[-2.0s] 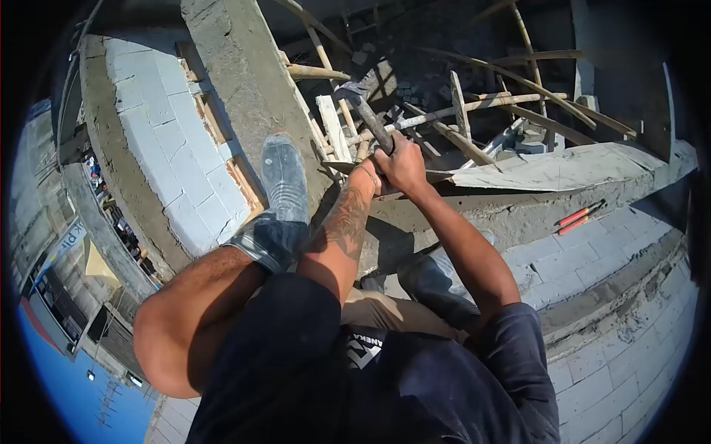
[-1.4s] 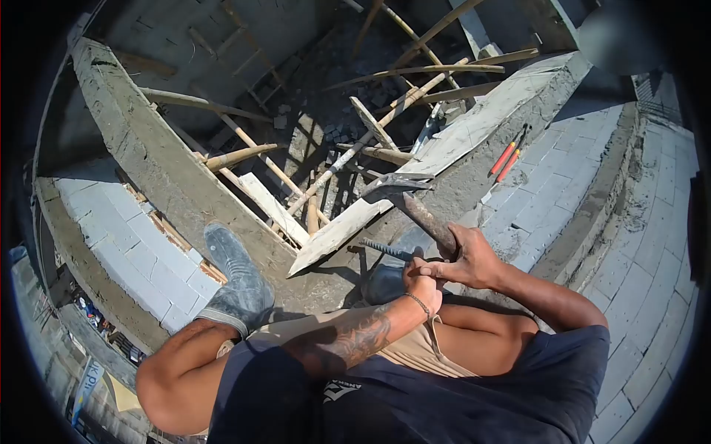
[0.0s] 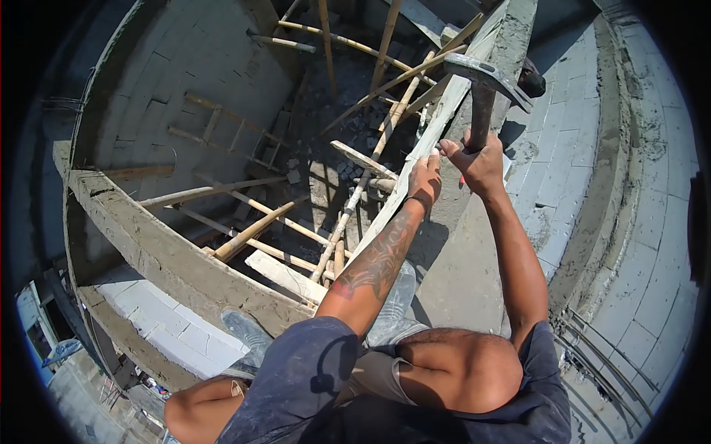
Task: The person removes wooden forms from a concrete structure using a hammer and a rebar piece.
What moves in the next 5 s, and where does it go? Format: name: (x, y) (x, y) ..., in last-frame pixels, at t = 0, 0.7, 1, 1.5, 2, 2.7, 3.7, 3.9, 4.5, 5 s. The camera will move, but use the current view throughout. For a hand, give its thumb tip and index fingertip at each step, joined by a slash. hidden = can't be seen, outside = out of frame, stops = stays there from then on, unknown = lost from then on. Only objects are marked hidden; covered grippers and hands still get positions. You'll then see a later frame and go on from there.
claw hammer: (482, 102) (490, 77) (561, 124) (618, 250) (608, 256) (475, 298) hidden hidden (529, 207) (524, 99)
blue rebar pry bar: hidden (441, 126) (468, 138) (519, 221) (499, 236) (395, 291) (153, 262) (151, 264) (150, 268) (134, 254)
long plywood form board: (417, 166) (349, 179) (336, 162) (348, 166) (390, 188) (386, 182) stops
left hand: (437, 157)/(434, 166) (352, 170)/(339, 169) (338, 148)/(326, 145) (341, 161)/(335, 159) (379, 212)/(373, 204) (353, 329)/(364, 298) (162, 272)/(159, 277) (162, 273)/(158, 279) (163, 274)/(167, 281) (142, 277)/(138, 278)
right hand: (446, 145)/(472, 154) (452, 103)/(467, 117) (516, 119)/(528, 143) (598, 239)/(594, 249) (583, 248)/(580, 258) (517, 253)/(495, 228) (473, 374)/(475, 382) (468, 370)/(472, 376) (516, 230)/(523, 239) (520, 111)/(527, 119)

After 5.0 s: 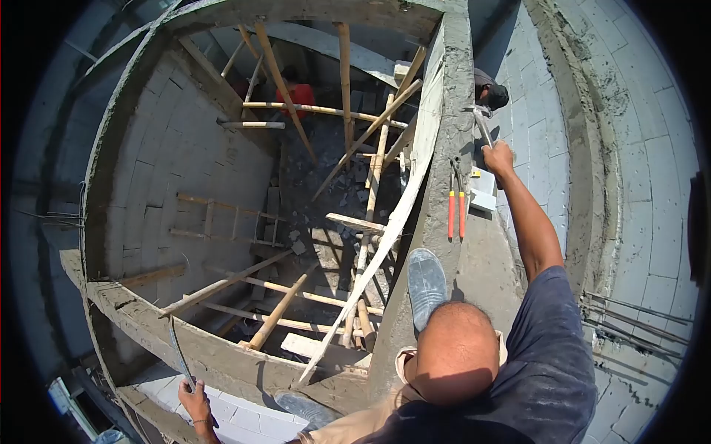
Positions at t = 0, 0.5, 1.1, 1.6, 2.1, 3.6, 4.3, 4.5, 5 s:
claw hammer: (484, 131) (464, 98) (463, 105) stops
blue rebar pry bar: (183, 364) (336, 276) (411, 207) (504, 109) (474, 89) (461, 96) (445, 66) (475, 99) (451, 127)
long plywood form board: (387, 242) (387, 242) (387, 242) (392, 232) (360, 232) (393, 238) stops
left hand: (197, 382)/(193, 384) (341, 306)/(336, 302) (407, 256)/(399, 246) (403, 227)/(387, 219) (374, 214)/(365, 218) (403, 232)/(396, 240) (396, 230)/(391, 240) (392, 230)/(385, 236) (392, 228)/(386, 236)
right hand: (484, 147)/(492, 149) (460, 114)/(473, 112) (440, 158)/(409, 161) (567, 95)/(552, 105) (515, 62)/(508, 78) (485, 66)/(483, 83) (427, 55)/(431, 65) (512, 74)/(505, 95) (478, 106)/(477, 127)

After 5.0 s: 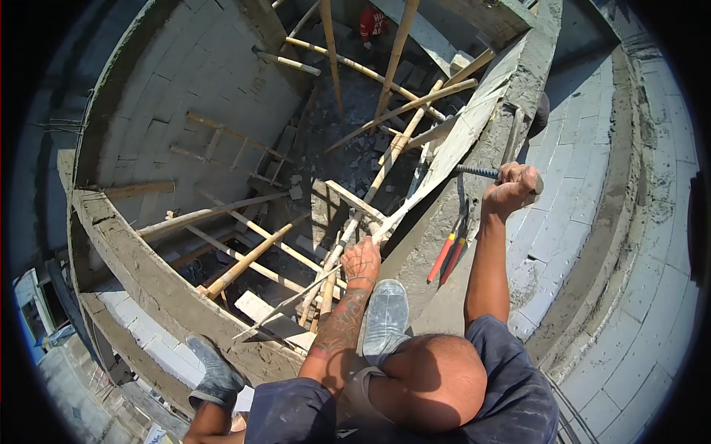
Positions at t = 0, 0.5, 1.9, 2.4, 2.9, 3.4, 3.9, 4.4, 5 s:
blue rebar pry bar: (487, 172) (436, 114) (464, 151) (532, 120) (458, 59) (492, 109) (486, 106) (479, 104) (434, 127)
long plywood form board: (378, 235) (376, 235) (358, 217) (365, 212) (368, 208) (361, 212) (365, 209) (351, 187) (360, 198)
left hand: (377, 241)/(367, 245) (372, 235)/(365, 243) (357, 218)/(349, 225) (353, 218)/(344, 223) (346, 216)/(337, 226) (345, 216)/(336, 224) (335, 212)/(327, 222) (334, 177)/(322, 185) (323, 186)/(315, 199)
right hand: (530, 164)/(516, 185) (417, 104)/(425, 113) (479, 114)/(474, 131) (581, 107)/(576, 128) (443, 51)/(447, 61) (515, 81)/(508, 90) (427, 81)/(432, 86) (494, 67)/(490, 83) (414, 99)/(420, 108)

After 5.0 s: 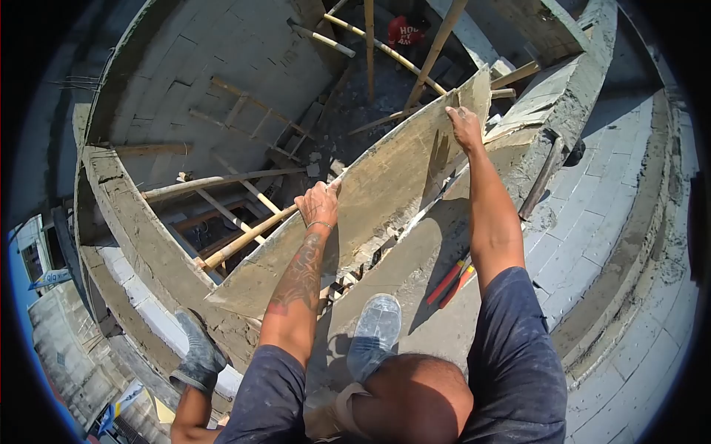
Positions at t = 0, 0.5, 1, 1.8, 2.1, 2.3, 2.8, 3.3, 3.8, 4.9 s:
blue rebar pry bar: (466, 141) (427, 153) (452, 209) (437, 211) (301, 262) (275, 302) (311, 309) (326, 316) (353, 289) (353, 285)
long plywood form board: (372, 200) (328, 89) (204, 130) (276, 238) (273, 279) (252, 316) (289, 303) (288, 301) (272, 291) (227, 117)
left hand: (335, 181)/(325, 193) (427, 57)/(394, 53) (130, 63)/(122, 108) (214, 269)/(229, 263) (213, 297)/(219, 283) (205, 342)/(247, 324) (275, 331)/(286, 320) (281, 336)/(290, 326) (279, 333)/(279, 324) (227, 181)/(216, 186)
right hand: (449, 103)/(453, 114) (418, 157)/(430, 159) (498, 212)/(481, 208) (400, 221)/(429, 176) (310, 294)/(320, 281) (284, 333)/(278, 324) (323, 340)/(326, 338) (338, 340)/(340, 337) (350, 298)/(360, 299) (350, 294)/(361, 296)

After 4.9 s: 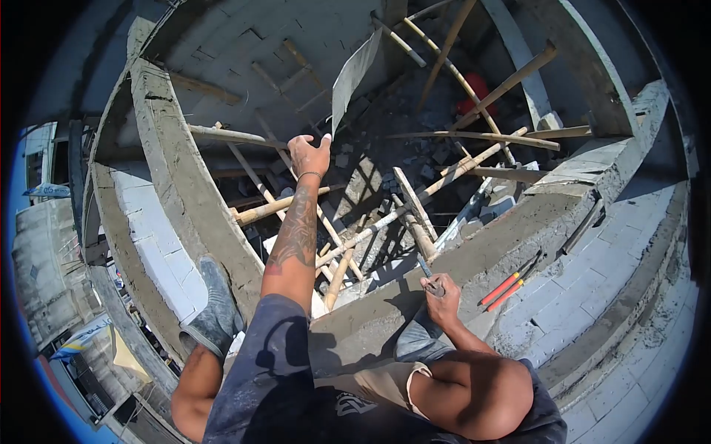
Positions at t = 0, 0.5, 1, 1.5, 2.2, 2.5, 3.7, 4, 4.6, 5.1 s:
claw hammer: (584, 225) (584, 225) (584, 225) (584, 225) (584, 225) (584, 225) (584, 225) (583, 218) (585, 227) (613, 264)
blue rebar pry bar: (428, 273) (426, 274) (427, 279) (401, 271) (351, 252) (379, 287) (351, 284) (358, 266) (379, 212) (424, 46)
long plywood form board: (351, 78) (387, 150) stops
red-handled pincers: (508, 286) (508, 286) (508, 286) (508, 286) (504, 281) (507, 279) (580, 226) (575, 223) (565, 254) (582, 288)
left hand: (328, 138)/(309, 139) (367, 295)/(360, 295) (364, 219)/(354, 223) (387, 258)/(397, 271) (357, 263)/(357, 271) (377, 295)/(372, 302) (351, 301)/(348, 307) (351, 290)/(347, 297) (379, 229)/(373, 238) (402, 64)/(366, 62)
right hand: (423, 281)/(432, 285) (419, 281)/(431, 287) (419, 280)/(427, 285) (406, 294)/(414, 290) (507, 270)/(527, 274) (502, 265)/(520, 262) (575, 223)/(581, 234) (563, 228)/(572, 237) (571, 235)/(570, 237) (596, 272)/(595, 275)

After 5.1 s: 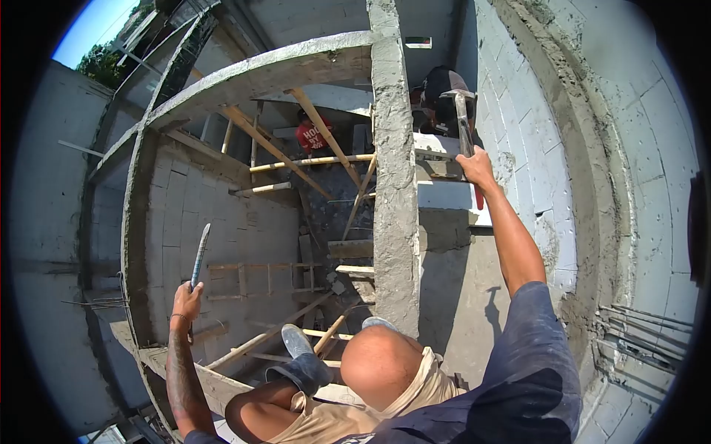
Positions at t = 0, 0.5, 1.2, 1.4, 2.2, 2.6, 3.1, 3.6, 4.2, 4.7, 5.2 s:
claw hammer: (464, 127) (508, 182) (529, 96) (520, 47) (489, 123) (522, 84) (597, 179) (577, 70) outside outside outside
blue rebar pry bar: (199, 264) (157, 201) (200, 133) (233, 106) (177, 167) (110, 186) (148, 263) (123, 198) (137, 106) (171, 148) (241, 6)
red-handled pincers: (474, 178) (510, 225) (532, 145) (533, 94) (499, 157) (550, 119) (631, 252) (606, 94) outside outside outside
left hand: (200, 284)/(195, 295) (163, 220)/(159, 236) (205, 150)/(200, 163) (235, 124)/(227, 134) (172, 188)/(168, 207) (113, 200)/(117, 220) (153, 281)/(163, 297) (131, 203)/(143, 227) (141, 109)/(144, 128) (174, 145)/(176, 178) (244, 1)/(249, 13)
right hand: (460, 156)/(468, 155) (500, 207)/(501, 210) (519, 121)/(520, 126) (514, 65)/(516, 73) (478, 144)/(483, 151) (520, 117)/(526, 123) (595, 211)/(600, 227) (568, 82)/(570, 93) outside outside/(541, 8) outside

